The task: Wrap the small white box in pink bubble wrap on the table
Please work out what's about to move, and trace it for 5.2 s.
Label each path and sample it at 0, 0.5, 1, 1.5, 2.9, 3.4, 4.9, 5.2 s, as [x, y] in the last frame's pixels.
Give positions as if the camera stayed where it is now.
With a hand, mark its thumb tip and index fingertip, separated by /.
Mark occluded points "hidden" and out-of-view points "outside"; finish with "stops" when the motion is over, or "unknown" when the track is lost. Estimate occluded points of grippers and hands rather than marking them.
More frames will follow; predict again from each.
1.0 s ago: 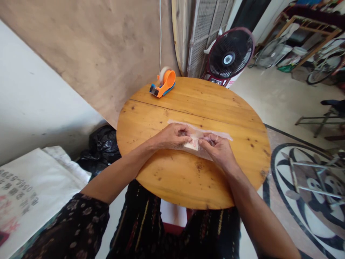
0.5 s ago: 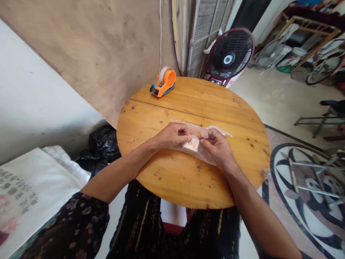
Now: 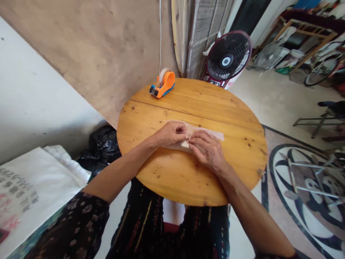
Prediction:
small white box: [185, 143] [186, 142] [186, 143] [187, 143] [188, 143] [186, 142] [192, 147] [192, 147]
left hand: [188, 137]/[183, 138] [178, 139]/[174, 139] [174, 140]/[169, 143] [178, 142]/[171, 143] [175, 137]/[175, 137] [181, 137]/[177, 139] [186, 148]/[191, 151] [185, 151]/[194, 150]
right hand: [192, 146]/[188, 144] [193, 146]/[189, 143] [194, 146]/[189, 144] [194, 147]/[189, 145] [190, 151]/[187, 143] [190, 150]/[185, 143] [190, 151]/[188, 134] [190, 153]/[188, 134]

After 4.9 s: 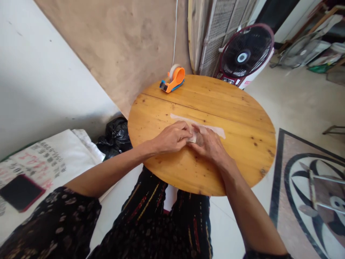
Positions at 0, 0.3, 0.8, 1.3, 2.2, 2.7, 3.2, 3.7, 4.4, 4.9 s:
pink bubble wrap sheet: [197, 128] [196, 125] [200, 135] [202, 137] [202, 136] [201, 137] [203, 138] [201, 136] [193, 127] [192, 121]
left hand: [186, 138]/[192, 142] [186, 141]/[194, 141] [186, 143]/[195, 141] [187, 144]/[196, 142] [188, 143]/[196, 142] [190, 142]/[194, 142] [190, 143]/[192, 142] [190, 143]/[197, 141] [187, 142]/[196, 138] [184, 140]/[194, 134]
right hand: [190, 142]/[191, 127] [190, 144]/[191, 126] [215, 139]/[213, 133] [213, 143]/[215, 145] [218, 131]/[218, 127] [210, 134]/[214, 127] [212, 137]/[211, 141] [205, 137]/[207, 143] [196, 132]/[201, 133] [192, 130]/[197, 128]

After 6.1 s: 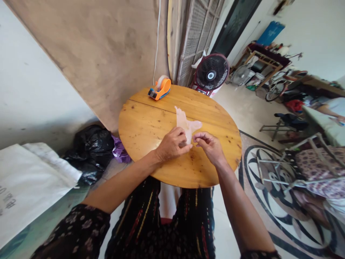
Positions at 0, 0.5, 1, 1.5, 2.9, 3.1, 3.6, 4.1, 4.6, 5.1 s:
pink bubble wrap sheet: [187, 127] [190, 128] [188, 127] [185, 125] [197, 129] [195, 127] [195, 127] [197, 129] stops
left hand: [189, 144]/[185, 144] [185, 141]/[185, 144] [187, 141]/[185, 143] [187, 139]/[184, 143] [190, 138]/[188, 141] [189, 137]/[188, 138] [188, 139]/[188, 139] stops
right hand: [196, 139]/[194, 137] [189, 145]/[185, 142] [190, 143]/[186, 140] [193, 121]/[195, 118] [195, 120]/[195, 122] [195, 119]/[196, 121] [192, 119]/[193, 120] [194, 118]/[194, 120] [194, 115]/[194, 117] [204, 121]/[202, 115]

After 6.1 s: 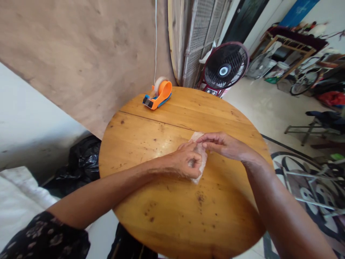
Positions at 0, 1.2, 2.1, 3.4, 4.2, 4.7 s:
right hand: [203, 146]/[196, 145] [201, 135]/[203, 137] [202, 140]/[205, 141] [204, 137]/[208, 139] [205, 136]/[205, 138] [202, 138]/[203, 139]

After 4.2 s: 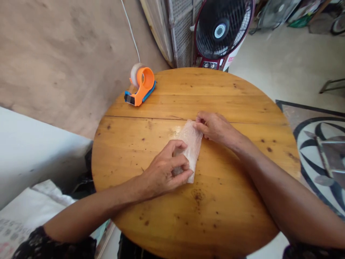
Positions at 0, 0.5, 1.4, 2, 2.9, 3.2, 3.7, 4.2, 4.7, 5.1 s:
pink bubble wrap sheet: [191, 145] [192, 147] [192, 145] [190, 144] [186, 147] [185, 146] [181, 147] [182, 154] [180, 159] [179, 168]
left hand: [189, 169]/[186, 171] [189, 172]/[185, 173] [189, 173]/[185, 172] [190, 172]/[184, 173] [185, 176]/[183, 175] [185, 177]/[183, 178] [184, 177]/[183, 176] [182, 176]/[183, 173] [184, 174]/[183, 170] [184, 174]/[184, 171]
right hand: [197, 125]/[198, 127] [195, 127]/[196, 128] [192, 127]/[202, 122] [192, 125]/[196, 127] [189, 125]/[193, 125] [188, 125]/[192, 125] [182, 123]/[191, 123] [181, 142]/[193, 141] [181, 163]/[193, 165] [180, 178]/[194, 183]

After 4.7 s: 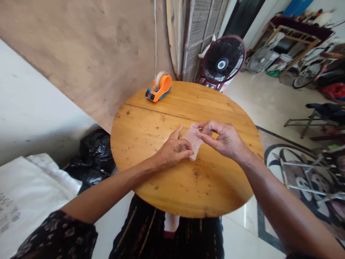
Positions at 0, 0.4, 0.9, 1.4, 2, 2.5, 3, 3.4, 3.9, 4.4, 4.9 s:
pink bubble wrap sheet: [194, 139] [192, 144] [189, 145] [193, 141] [190, 145] [187, 147] [187, 149] [187, 148] [186, 151] [187, 150] [185, 147]
left hand: [191, 153]/[190, 151] [192, 151]/[192, 150] [193, 150]/[190, 130] [191, 150]/[191, 135] [190, 148]/[190, 148] [178, 150]/[188, 139] [177, 153]/[191, 143] [182, 150]/[188, 146] [180, 148]/[190, 144] [178, 151]/[184, 149] [179, 149]/[180, 145]
right hand: [199, 135]/[205, 139] [197, 144]/[205, 149] [197, 150]/[201, 154] [201, 136]/[212, 141] [193, 152]/[196, 156] [187, 158]/[188, 162] [186, 160]/[185, 162] [185, 168]/[179, 161] [196, 164]/[188, 156] [195, 159]/[189, 154] [193, 153]/[192, 148]

